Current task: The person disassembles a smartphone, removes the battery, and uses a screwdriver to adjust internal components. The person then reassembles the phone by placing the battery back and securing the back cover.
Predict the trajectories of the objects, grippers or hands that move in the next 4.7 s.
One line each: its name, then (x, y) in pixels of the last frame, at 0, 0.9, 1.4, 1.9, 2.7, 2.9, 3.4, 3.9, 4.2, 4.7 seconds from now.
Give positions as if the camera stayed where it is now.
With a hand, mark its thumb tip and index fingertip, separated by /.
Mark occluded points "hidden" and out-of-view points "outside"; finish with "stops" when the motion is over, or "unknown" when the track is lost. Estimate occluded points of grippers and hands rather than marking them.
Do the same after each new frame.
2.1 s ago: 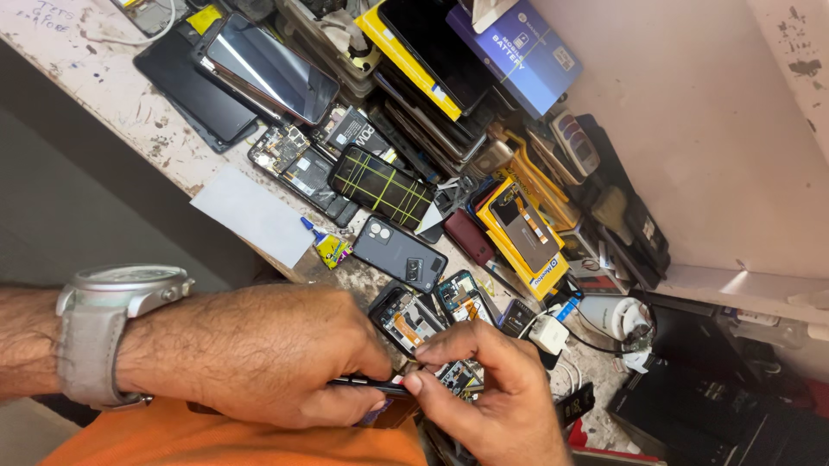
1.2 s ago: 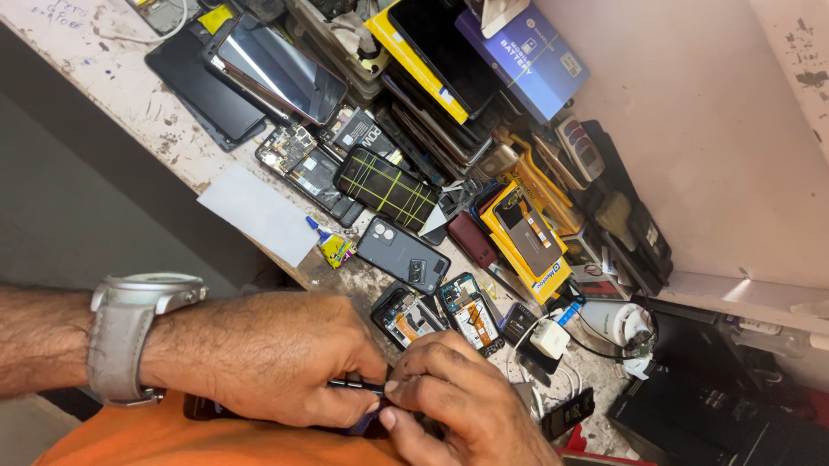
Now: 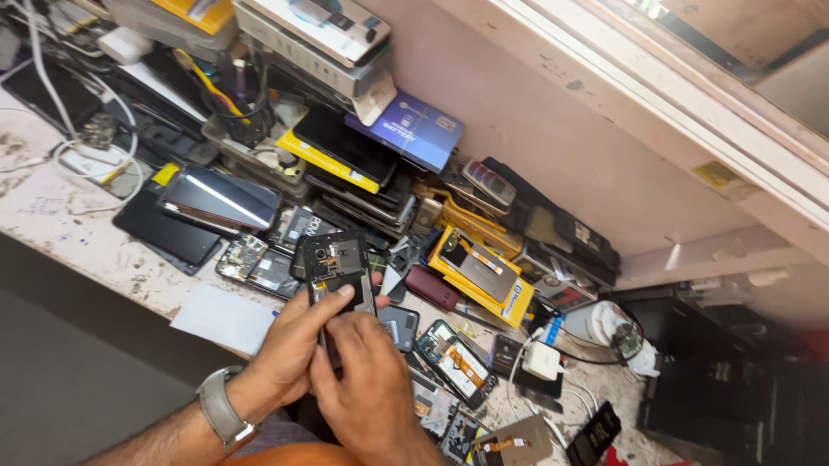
opened smartphone with exposed battery: (341, 293) (306, 313) (304, 330) (424, 317) (457, 327) (456, 328) (453, 327) (455, 328) (443, 324) (400, 309)
silver precision screwdriver: hidden hidden hidden outside (537, 430) (534, 430) (532, 430) (530, 429) (518, 417) (469, 386)
left hand: (342, 293)/(367, 279) (311, 301)/(325, 289) (311, 292)/(333, 293) (429, 308)/(452, 292) (464, 326)/(473, 293) (463, 326)/(470, 293) (459, 325)/(468, 291) (459, 327)/(467, 295) (450, 324)/(459, 294) (402, 305)/(410, 279)
right hand: (318, 349)/(332, 320) (451, 382)/(455, 378) (559, 459)/(564, 453) outside (542, 444)/(553, 431) (537, 445)/(546, 431) (535, 446)/(545, 434) (523, 429)/(535, 414) (516, 433)/(518, 402) (469, 389)/(472, 365)

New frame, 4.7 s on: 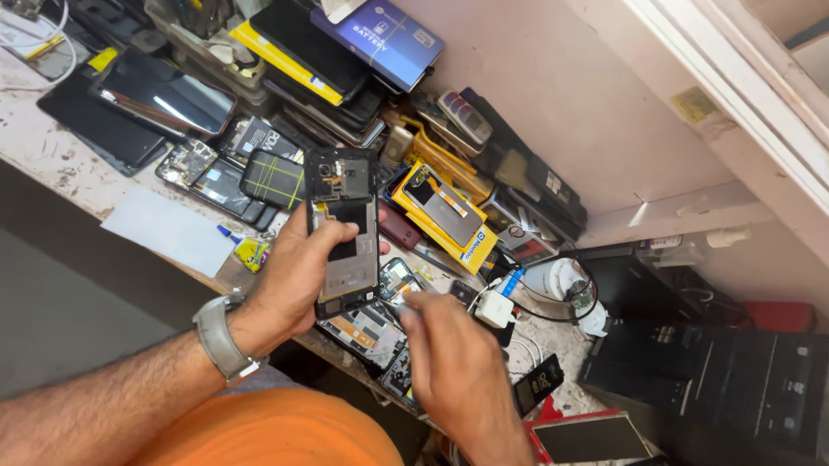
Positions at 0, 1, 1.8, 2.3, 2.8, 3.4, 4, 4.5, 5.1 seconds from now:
opened smartphone with exposed battery: (343, 233) (222, 200) (236, 204) (235, 217) (236, 224) (272, 235) (277, 239) (268, 221) (268, 195)
silver precision screwdriver: (405, 311) (393, 280) (383, 289) (388, 282) (387, 279) (353, 271) (334, 279) (343, 276) (276, 287)
left hand: (346, 229)/(357, 204) (218, 187)/(238, 169) (230, 203)/(251, 184) (229, 212)/(246, 194) (230, 216)/(222, 163) (288, 247)/(302, 241) (288, 249)/(298, 249) (271, 224)/(299, 202) (268, 232)/(288, 168)
right hand: (405, 314)/(411, 290) (386, 272)/(395, 263) (375, 286)/(385, 279) (379, 280)/(389, 271) (376, 277)/(385, 268) (342, 278)/(367, 260) (328, 288)/(344, 270) (332, 289)/(354, 272) (281, 305)/(286, 282)

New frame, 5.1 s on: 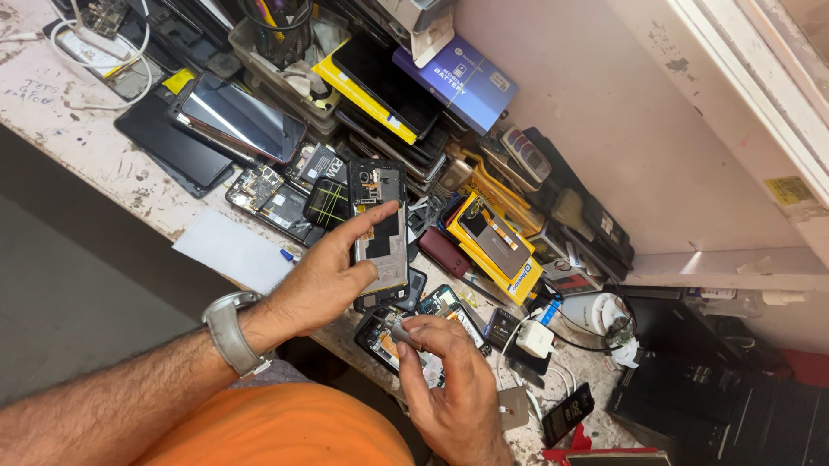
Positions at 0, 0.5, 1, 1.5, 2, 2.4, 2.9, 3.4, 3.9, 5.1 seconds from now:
opened smartphone with exposed battery: (378, 234) (384, 240) (383, 238) (376, 233) (378, 227) (377, 232) (389, 235) (391, 241) (385, 247) (296, 248)
silver precision screwdriver: (403, 334) (396, 328) (398, 324) (406, 316) (397, 322) (449, 321) (458, 332) (440, 319) (447, 317) (433, 310)
left hand: (377, 270)/(397, 208) (377, 274)/(397, 212) (378, 273)/(397, 207) (375, 264)/(390, 197) (373, 264)/(389, 196) (376, 268)/(391, 198) (383, 273)/(404, 203) (387, 280)/(410, 211) (384, 279)/(404, 213) (299, 272)/(312, 228)
right hand: (402, 349)/(419, 333) (393, 346)/(401, 323) (399, 320)/(406, 295) (392, 326)/(398, 294) (393, 329)/(396, 301) (438, 329)/(459, 312) (446, 338)/(469, 325) (437, 319)/(451, 308) (427, 323)/(441, 294) (423, 309)/(430, 302)

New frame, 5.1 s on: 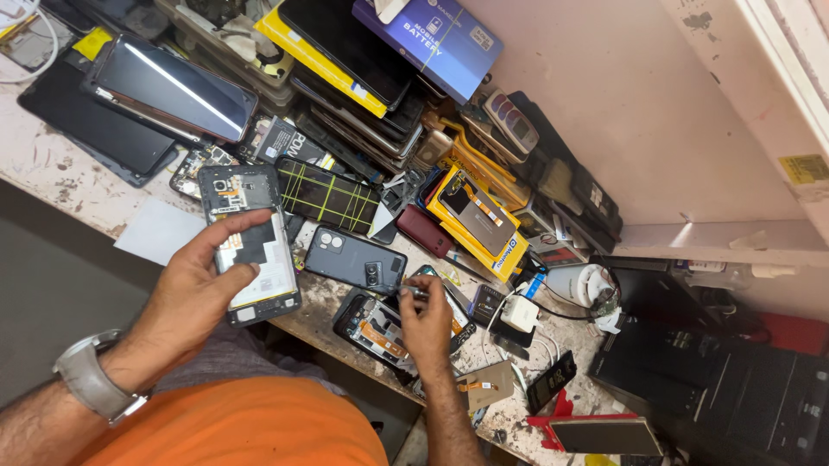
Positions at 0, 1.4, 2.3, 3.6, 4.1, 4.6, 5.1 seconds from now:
opened smartphone with exposed battery: (250, 243) (345, 287) (342, 293) (335, 252) (342, 253) stops
silver precision screwdriver: (416, 291) (431, 326) (413, 343) (390, 364) (395, 364) (394, 361) (391, 368)
left hand: (255, 271)/(268, 218) (364, 304)/(373, 296) (357, 306)/(363, 306) (336, 297)/(369, 238) (338, 297)/(372, 239) (340, 298)/(372, 238) (335, 295)/(366, 233)
right hand: (405, 291)/(411, 283) (423, 335)/(453, 326) (407, 354)/(435, 348) (391, 379)/(405, 373) (391, 377)/(391, 345) (393, 375)/(390, 336) (390, 371)/(394, 346)

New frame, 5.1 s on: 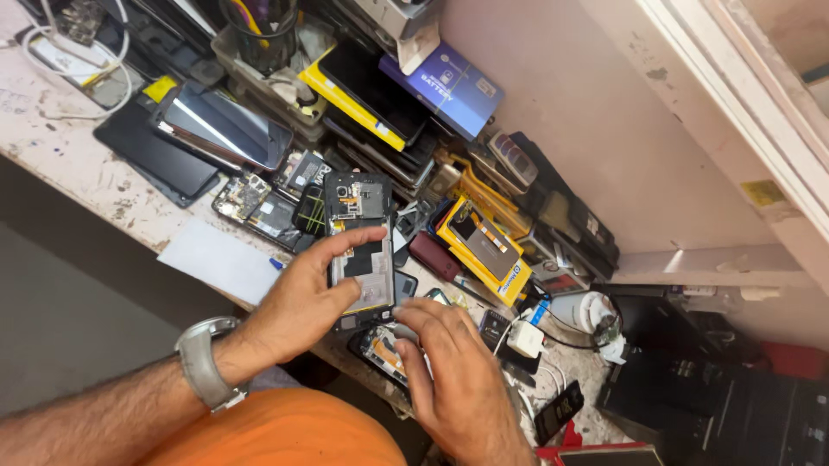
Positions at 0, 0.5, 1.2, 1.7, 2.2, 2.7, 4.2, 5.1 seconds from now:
opened smartphone with exposed battery: (360, 250) (360, 241) (362, 242) (365, 244) (363, 242) (360, 247) (289, 273) (292, 276)
silver precision screwdriver: (405, 333) (393, 328) (393, 330) (393, 331) (386, 329) (390, 322) (432, 307) (402, 291)
left hand: (355, 282)/(383, 230) (361, 276)/(386, 224) (360, 278)/(387, 226) (363, 281)/(393, 228) (360, 280)/(388, 224) (358, 280)/(385, 227) (301, 287)/(311, 267) (297, 291)/(309, 267)
right hand: (404, 338)/(409, 313) (404, 347)/(409, 333) (408, 350)/(410, 336) (391, 342)/(401, 327) (394, 339)/(397, 318) (380, 326)/(386, 308) (424, 304)/(436, 292) (386, 296)/(397, 288)

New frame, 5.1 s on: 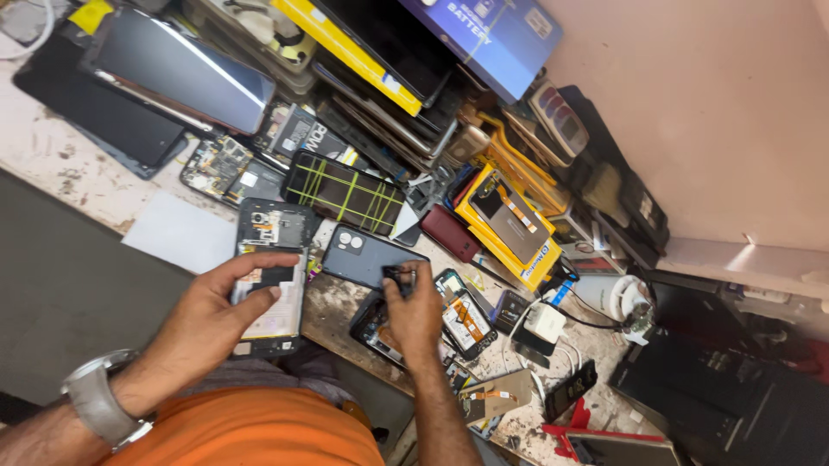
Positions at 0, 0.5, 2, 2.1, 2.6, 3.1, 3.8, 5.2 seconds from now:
opened smartphone with exposed battery: (269, 278) (256, 279) (265, 292) (268, 295) (272, 294) (343, 329) (353, 321) (334, 294)
silver precision screwdriver: (405, 278) (432, 282) (433, 281) (428, 280) (433, 285) (453, 357) (450, 367) (430, 399)
left hand: (276, 299)/(291, 266) (258, 297)/(218, 198) (270, 301)/(240, 206) (273, 303)/(251, 210) (288, 301)/(297, 268) (361, 340)/(369, 324) (363, 336)/(364, 331) (334, 325)/(357, 234)
right hand: (387, 284)/(401, 274) (410, 272)/(420, 272) (419, 281)/(438, 264) (413, 279)/(432, 263) (420, 286)/(439, 268) (439, 362)/(483, 340) (433, 377)/(476, 359) (420, 409)/(456, 399)

